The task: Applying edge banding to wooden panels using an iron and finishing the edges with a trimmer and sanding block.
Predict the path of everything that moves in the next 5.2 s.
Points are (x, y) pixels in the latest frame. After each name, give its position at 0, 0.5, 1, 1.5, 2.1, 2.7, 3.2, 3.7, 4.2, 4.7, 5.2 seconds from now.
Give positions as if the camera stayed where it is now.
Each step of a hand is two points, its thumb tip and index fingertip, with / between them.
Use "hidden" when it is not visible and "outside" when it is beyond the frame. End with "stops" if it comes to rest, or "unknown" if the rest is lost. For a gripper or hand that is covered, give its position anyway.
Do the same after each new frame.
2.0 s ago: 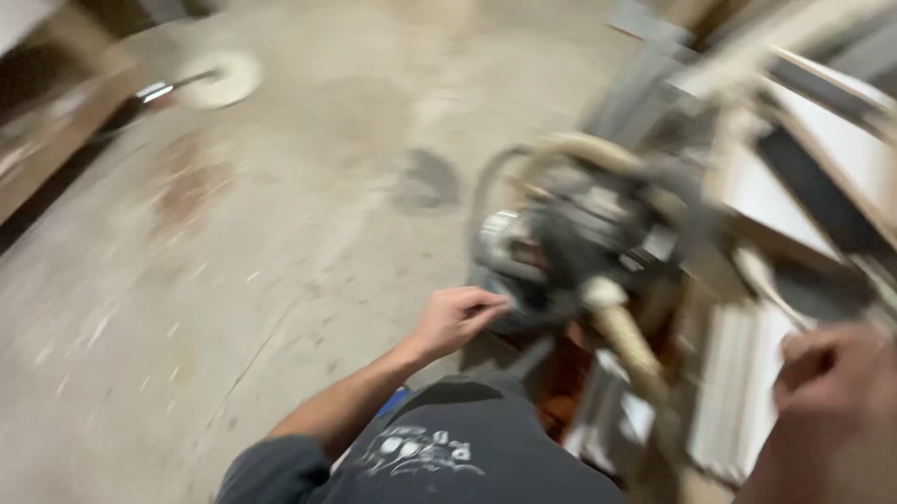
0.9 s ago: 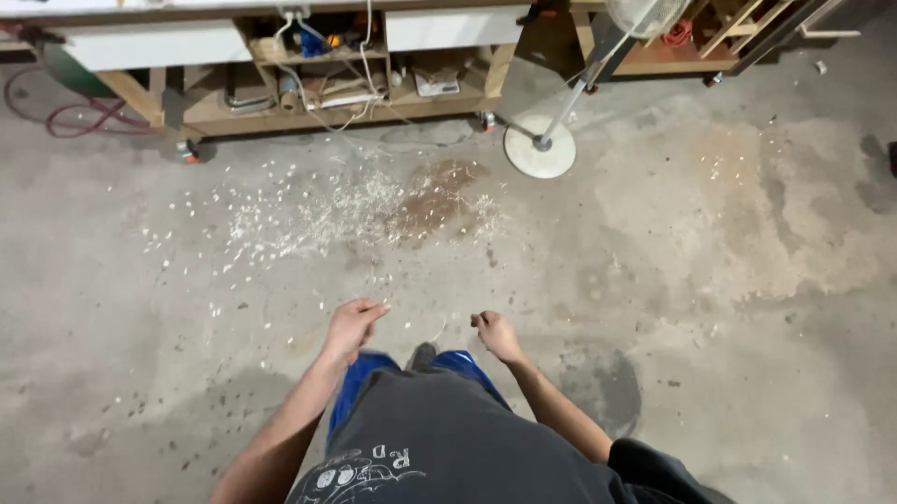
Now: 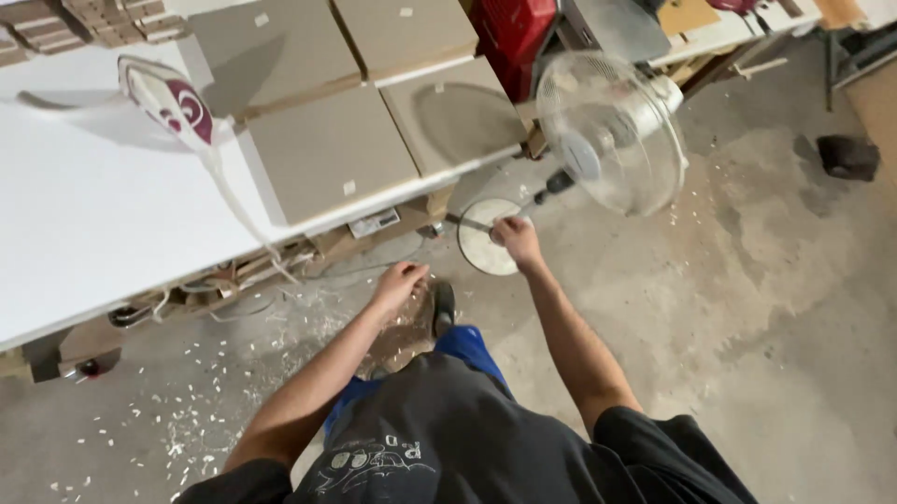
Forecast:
square grey-beige wooden panel: (451, 115) (451, 115) (432, 114) (372, 77) (31, 379) outside outside outside outside outside outside
left hand: (429, 266)/(424, 271) (449, 208)/(438, 205) (422, 174)/(400, 181) (361, 169)/(339, 179) (152, 361)/(135, 392) outside outside outside outside outside outside
right hand: (496, 221)/(495, 225) (526, 134)/(534, 131) (489, 128)/(498, 129) (444, 108)/(453, 127) (230, 262)/(275, 284) (78, 319)/(61, 289) (51, 305)/(63, 289) (14, 296)/(8, 275) (2, 297)/(7, 282) (14, 301)/(7, 277) outside

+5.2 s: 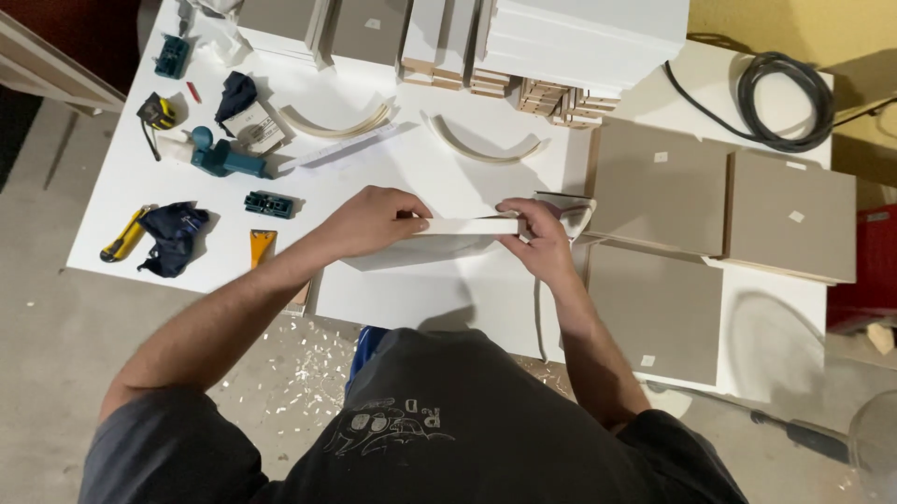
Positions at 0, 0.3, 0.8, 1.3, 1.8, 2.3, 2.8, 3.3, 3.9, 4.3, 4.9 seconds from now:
square grey-beige wooden panel: (435, 242) (439, 245) (415, 255) (426, 254) (424, 247) (423, 245) (429, 270) (432, 255) (434, 255) (423, 257) (442, 256)
white edge banding strip: (448, 225) (449, 225) (411, 238) (424, 238) (421, 243) (421, 240) hidden hidden hidden hidden hidden
folded printed paper sheet: (353, 146) (353, 146) (353, 146) (353, 146) (362, 145) (431, 160) (444, 240) (445, 231) (448, 235) (429, 234) (427, 235)
left hand: (424, 225)/(427, 221) (416, 235)/(419, 219) (340, 253)/(350, 241) (337, 258)/(342, 252) (332, 170)/(325, 157) (376, 170)/(375, 168) (391, 258)/(396, 251) (401, 244)/(415, 227) (410, 242)/(413, 245) (380, 247)/(383, 251) (449, 248)/(447, 238)
right hand: (495, 234)/(503, 204) (503, 233)/(503, 222) (496, 235)/(492, 229) (508, 236)/(509, 229) (505, 241)/(507, 231) (508, 237)/(510, 229) (514, 232)/(518, 225) (508, 232)/(514, 226) (520, 240)/(527, 219) (496, 233)/(495, 233) (495, 233)/(494, 230)

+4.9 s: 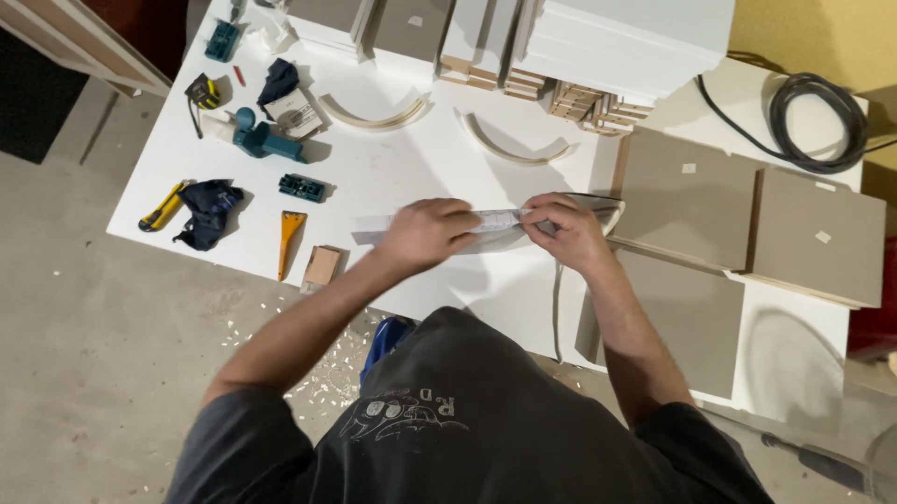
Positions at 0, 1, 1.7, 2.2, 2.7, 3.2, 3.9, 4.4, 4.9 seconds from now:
square grey-beige wooden panel: (469, 244) (451, 235) (447, 238) (446, 242) (448, 242) (457, 232) (461, 240) (452, 237) (474, 231)
folded printed paper sheet: (455, 224) (451, 222) (446, 223) (444, 221) (443, 220) (451, 214) (454, 219) (431, 216) (467, 213)
white and purple clothes iron: (596, 213) (596, 213) (596, 213) (596, 213) (596, 213) (596, 213) (591, 199) (601, 218) (576, 208)
left hand: (477, 236)/(477, 226) (497, 227)/(496, 228) (500, 226)/(502, 226) (379, 229)/(387, 226) (388, 236)/(381, 229) (504, 219)/(501, 220) (508, 219)/(506, 220) (512, 218)/(506, 212) (468, 219)/(471, 213)
right hand: (524, 225)/(523, 222) (539, 236)/(560, 202) (526, 226)/(537, 199) (531, 224)/(529, 216) (530, 224)/(529, 216) (620, 244)/(603, 226) (580, 228)/(590, 226) (590, 200)/(628, 194) (567, 193)/(606, 183)

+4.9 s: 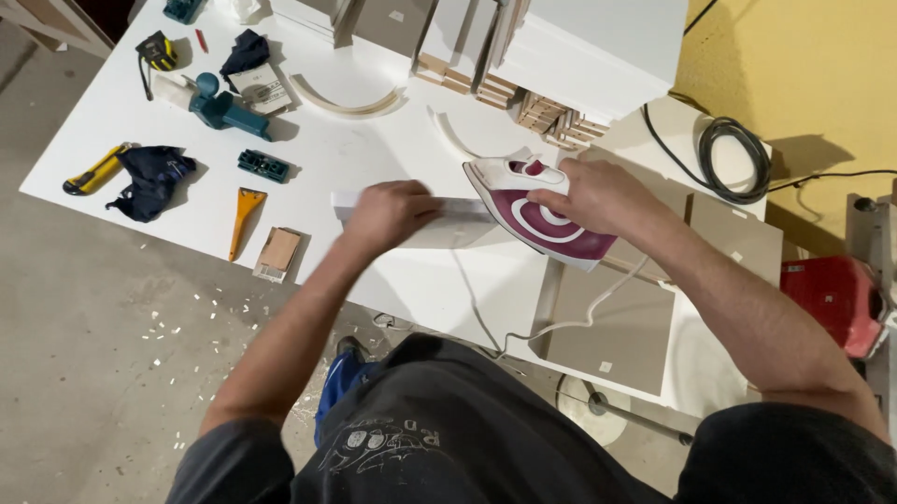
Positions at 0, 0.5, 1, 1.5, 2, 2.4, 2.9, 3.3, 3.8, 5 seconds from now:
square grey-beige wooden panel: (442, 227) (405, 228) (368, 234) (401, 233) (410, 231) (399, 233) (381, 240) (376, 244) (398, 239) (397, 237)
folded printed paper sheet: (437, 209) (399, 206) (359, 210) (399, 211) (407, 210) (383, 214) (361, 224) (367, 221) (376, 218) (381, 216)
white and purple clothes iron: (540, 210) (503, 205) (422, 203) (508, 201) (512, 203) (450, 202) (372, 196) (339, 199) (424, 198) (452, 205)
left hand: (437, 214)/(440, 209) (346, 195)/(338, 188) (347, 198)/(339, 190) (343, 196)/(333, 189) (343, 197)/(334, 189) (364, 241)/(358, 205) (372, 233)/(363, 220) (376, 232)/(366, 213) (375, 230)/(369, 207) (381, 229)/(373, 207)
right hand: (534, 195)/(566, 190) (493, 192)/(528, 184) (409, 192)/(450, 181) (499, 193)/(536, 180) (507, 190)/(542, 178) (440, 191)/(482, 178) (355, 191)/(405, 174) (318, 193)/(371, 174) (412, 198)/(456, 182) (438, 202)/(481, 185)

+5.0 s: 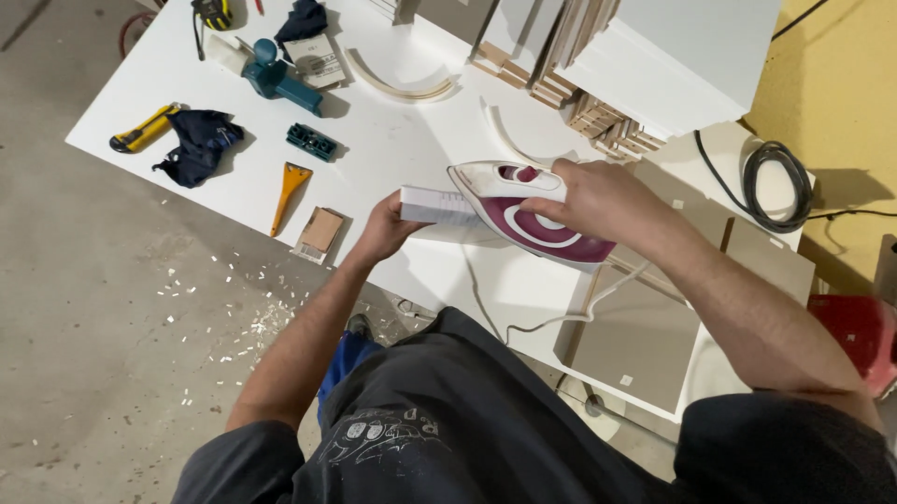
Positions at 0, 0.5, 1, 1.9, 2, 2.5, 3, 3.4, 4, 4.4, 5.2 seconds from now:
square grey-beige wooden panel: (455, 231) (442, 235) (438, 236) (464, 235) (465, 235) (453, 234) (441, 237) (454, 234) (472, 233) (473, 237) (471, 230)
folded printed paper sheet: (442, 207) (424, 213) (435, 212) (454, 210) (454, 210) (435, 206) (435, 206) (434, 206) (459, 202) (443, 204) (458, 208)
white and purple clothes iron: (533, 210) (446, 202) (418, 198) (626, 232) (626, 232) (535, 219) (417, 200) (501, 210) (639, 203) (610, 222) (605, 227)
left hand: (441, 221)/(435, 197) (435, 222)/(432, 195) (436, 223)/(436, 208) (433, 225)/(427, 205) (432, 223)/(426, 205) (434, 222)/(426, 198) (434, 223)/(433, 206) (430, 223)/(427, 200) (441, 218)/(427, 200) (429, 225)/(407, 194) (321, 219)/(314, 206)
right hand: (524, 207)/(564, 193) (444, 199)/(491, 184) (409, 191)/(453, 175) (610, 225)/(641, 211) (611, 226)/(641, 212) (521, 216)/(561, 203) (411, 196)/(459, 178) (492, 217)/(536, 204) (624, 215)/(632, 213) (580, 234)/(602, 227) (559, 238)/(571, 231)

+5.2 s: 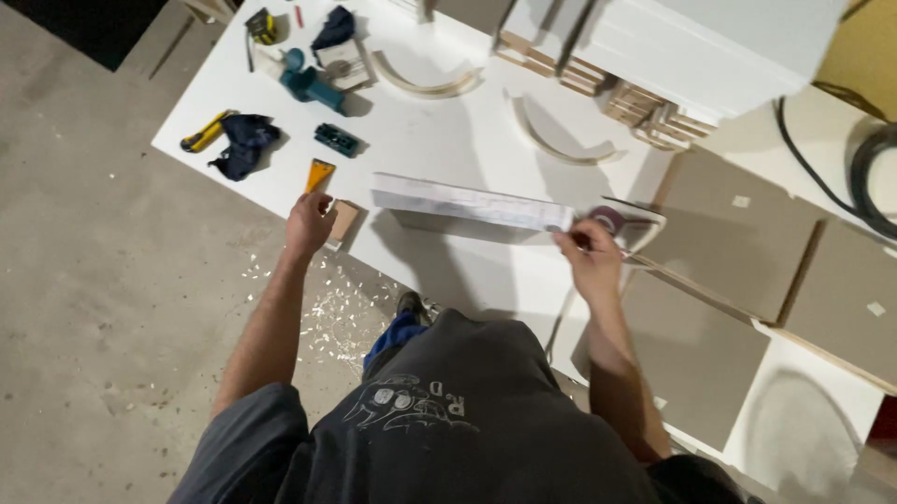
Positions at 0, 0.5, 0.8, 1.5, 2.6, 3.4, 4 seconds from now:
square grey-beige wooden panel: (462, 224) (477, 218) (483, 223) (469, 221) (417, 207) (439, 213) (466, 215)
white edge banding strip: hidden (484, 207) (491, 212) (472, 206) (411, 198) (430, 201) (466, 202)
folded printed paper sheet: (472, 204) (540, 130) (511, 138) stops
small wooden block: (342, 220) (341, 211) (337, 200) (544, 297) (425, 192) (457, 210) (606, 245)
left hand: (336, 212)/(330, 199) (351, 226)/(337, 204) (350, 218)/(333, 188) (407, 252)/(391, 229) (425, 209)/(414, 191) stops
right hand: (557, 235)/(572, 228) (592, 180)/(583, 182) (562, 212)/(557, 216) (523, 322)/(526, 279) (410, 210)/(425, 178) (451, 227)/(458, 183) (597, 257)/(609, 227)

